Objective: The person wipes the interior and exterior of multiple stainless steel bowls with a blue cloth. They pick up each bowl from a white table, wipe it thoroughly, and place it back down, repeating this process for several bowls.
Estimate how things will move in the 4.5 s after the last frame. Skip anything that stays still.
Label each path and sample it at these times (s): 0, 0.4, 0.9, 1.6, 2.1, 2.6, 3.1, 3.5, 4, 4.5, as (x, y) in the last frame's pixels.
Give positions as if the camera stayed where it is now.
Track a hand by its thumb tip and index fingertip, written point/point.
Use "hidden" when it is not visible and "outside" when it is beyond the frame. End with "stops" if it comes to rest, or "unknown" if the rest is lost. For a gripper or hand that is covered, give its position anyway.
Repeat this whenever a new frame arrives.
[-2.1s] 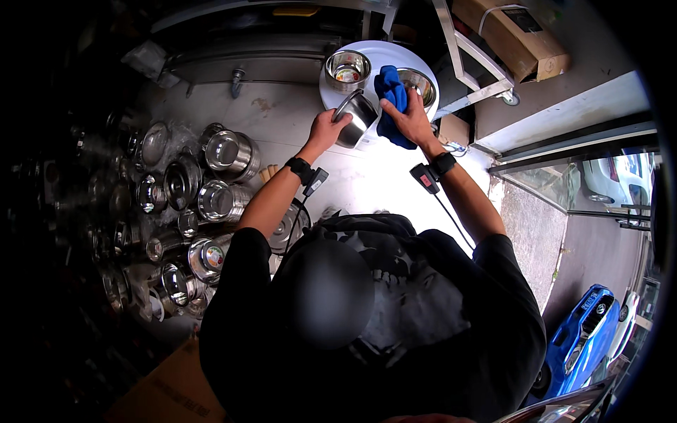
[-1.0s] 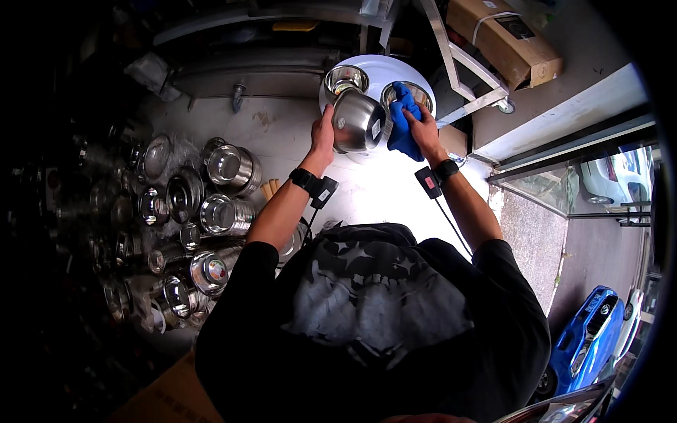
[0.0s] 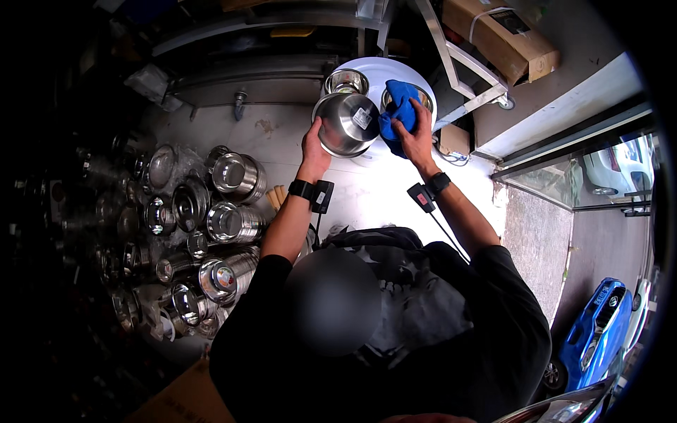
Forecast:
blue cloth: (398, 112) (387, 124) (389, 132) (401, 163) (453, 110) (442, 84) (436, 88) (438, 81) (382, 72) (387, 91)
stainless steel bowl: (347, 124) (355, 136) (351, 130) (347, 126) (396, 89) (407, 99) (407, 105) stops
stainless steel bowl: (346, 82) (346, 82) (346, 82) (346, 82) (346, 82) (346, 82) (346, 82) (346, 82) (349, 91) (352, 95)
left hand: (318, 118)/(328, 117) (336, 126)/(344, 127) (327, 129)/(337, 130) (319, 126)/(329, 122) (401, 107)/(399, 101) (407, 129)/(411, 125) (419, 135)/(413, 128) (422, 133)/(416, 122) (332, 101)/(326, 107) (336, 101)/(334, 106)
right hand: (393, 124)/(410, 100) (381, 124)/(397, 108) (387, 128)/(399, 120) (404, 155)/(407, 144) (455, 113)/(452, 106) (427, 97)/(430, 91) (429, 102)/(428, 94) (436, 81)/(433, 77) (370, 75)/(379, 73) (368, 86)/(375, 85)

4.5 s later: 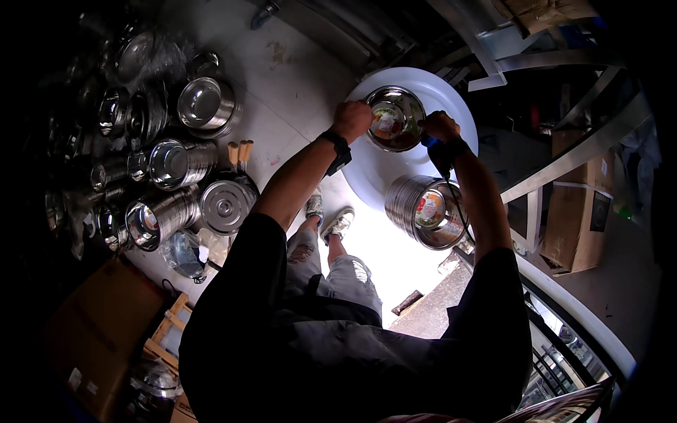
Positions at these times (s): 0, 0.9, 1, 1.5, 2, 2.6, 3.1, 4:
blue cloth: (434, 146) (445, 191) (432, 209) (329, 234) (337, 220) (376, 219) (334, 262) (332, 254)
stainless steel bowl: (394, 118) (387, 141) (376, 158) (337, 200) (337, 233) (347, 227) (350, 222) (362, 216)
left hand: (369, 116)/(363, 117) (345, 135)/(359, 127) (333, 152)/(349, 141) (301, 199)/(308, 175) (313, 234)/(314, 196) (325, 227)/(327, 191) (330, 231)/(324, 190) (302, 219)/(344, 206)
right hand: (420, 124)/(427, 125) (435, 159)/(437, 152) (424, 179)/(427, 165) (340, 247)/(340, 221) (322, 234)/(335, 218) (358, 242)/(353, 220) (329, 250)/(331, 236) (326, 245)/(332, 211)

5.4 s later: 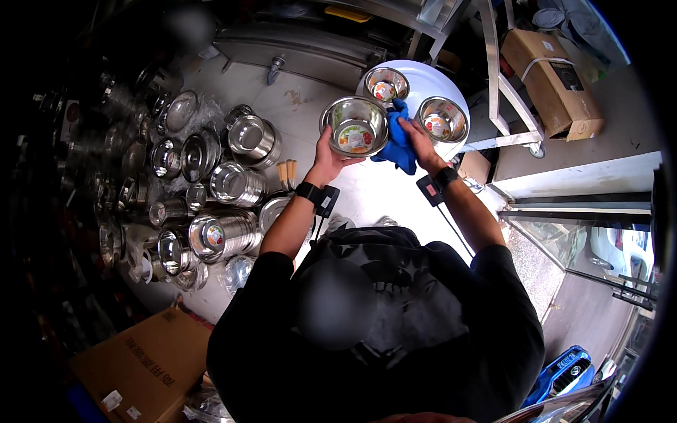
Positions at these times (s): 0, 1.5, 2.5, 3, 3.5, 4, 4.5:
blue cloth: (398, 140) (397, 126) (403, 126) (408, 118) (394, 122) (407, 119) (399, 129)
stainless steel bowl: (354, 127) (375, 151) (373, 139) (367, 133) (361, 117) (360, 138) (363, 137)
left hand: (329, 124)/(352, 128) (369, 138)/(363, 151) (349, 123)/(360, 133) (338, 119)/(350, 123) (331, 116)/(349, 109) (324, 128)/(342, 127) (329, 124)/(343, 128)
right hand: (401, 122)/(399, 119) (387, 129)/(397, 114) (400, 118)/(409, 114) (403, 118)/(418, 107) (380, 145)/(410, 117) (401, 123)/(416, 110) (396, 121)/(406, 114)

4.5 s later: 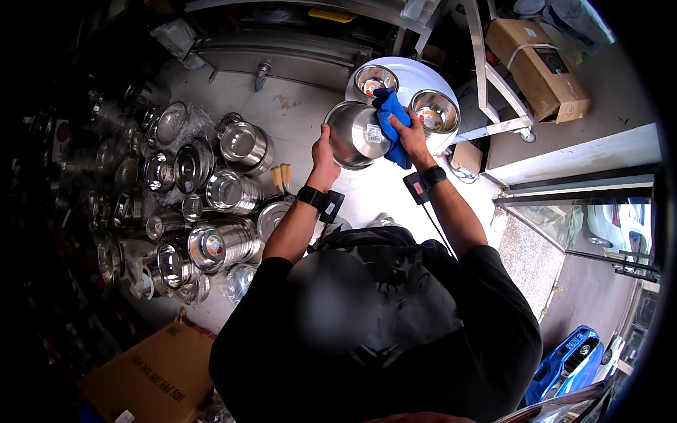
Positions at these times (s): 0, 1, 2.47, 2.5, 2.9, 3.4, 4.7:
blue cloth: (391, 124) (478, 100) (454, 81) (449, 79) (413, 79) (408, 89) (410, 84)
stainless steel bowl: (357, 134) (429, 101) (434, 112) stops
left hand: (322, 123)/(336, 126) (430, 125)/(429, 121) (439, 142)/(435, 125) (431, 134)/(426, 120) (364, 93)/(356, 102) (367, 95)/(363, 101) (363, 84)/(360, 91)
right hand: (389, 116)/(398, 108) (468, 106)/(474, 103) (458, 86)/(451, 83) (454, 83)/(448, 81) (400, 75)/(409, 71) (395, 84)/(400, 82) (398, 77)/(402, 74)

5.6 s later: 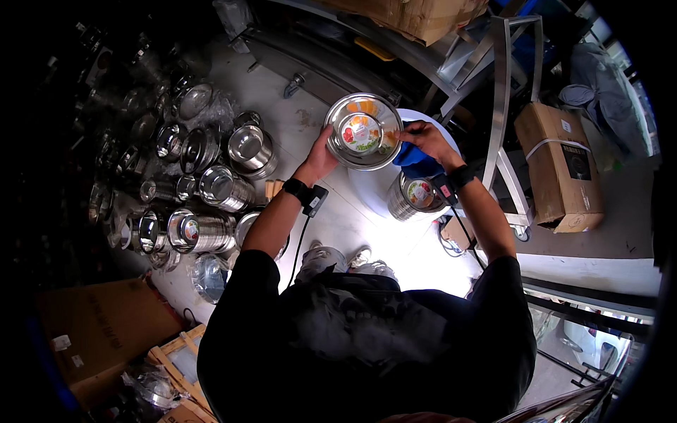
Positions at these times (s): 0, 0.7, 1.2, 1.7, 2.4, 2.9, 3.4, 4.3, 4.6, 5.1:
blue cloth: (416, 158) (346, 147) (343, 202) (338, 174) (330, 196) (337, 206) (339, 171) (363, 164) (354, 212) (374, 170)
stainless steel bowl: (363, 131) (328, 166) (337, 166) (340, 165) (347, 166) (344, 175) (349, 172) (335, 168) (329, 160) (336, 155)
left hand: (329, 122)/(348, 122) (315, 163)/(311, 141) (324, 168)/(318, 141) (319, 158)/(322, 147) (308, 156)/(338, 162) (319, 165)/(325, 150) (321, 162)/(329, 146) (320, 160)/(317, 142) (315, 160)/(306, 140) (309, 156)/(328, 153)
right hand: (396, 135)/(399, 136) (348, 169)/(335, 155) (326, 184)/(331, 176) (341, 144)/(342, 145) (310, 191)/(324, 173) (334, 212)/(331, 194) (332, 181)/(333, 155) (359, 179)/(360, 163) (341, 205)/(344, 192) (361, 168)/(384, 153)

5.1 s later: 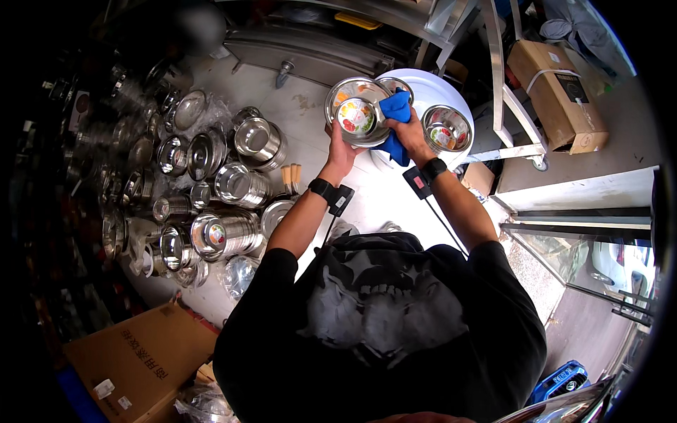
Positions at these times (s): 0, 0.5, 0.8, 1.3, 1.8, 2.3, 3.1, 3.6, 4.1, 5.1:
blue cloth: (397, 122) (403, 129) (397, 119) (382, 116) (400, 135) (385, 99) (411, 121) (389, 132) (435, 143) (477, 116)
stainless steel bowl: (359, 112) (368, 132) (355, 122) (368, 137) (365, 105) (359, 95) (356, 125) (357, 137) (388, 111) (444, 127)
left hand: (333, 119)/(348, 115) (348, 158)/(356, 147) (347, 124)/(346, 126) (355, 117)/(357, 133) (338, 100)/(346, 107) (339, 99)/(357, 93) (322, 119)/(336, 121) (334, 125)/(338, 130) (367, 107)/(372, 108) (441, 152)/(446, 145)
right hand: (385, 121)/(400, 105) (395, 129)/(398, 116) (392, 109)/(403, 98) (373, 118)/(384, 92) (405, 115)/(398, 115) (372, 121)/(400, 91) (411, 119)/(418, 104) (382, 132)/(402, 115) (439, 151)/(438, 128) (467, 127)/(468, 118)

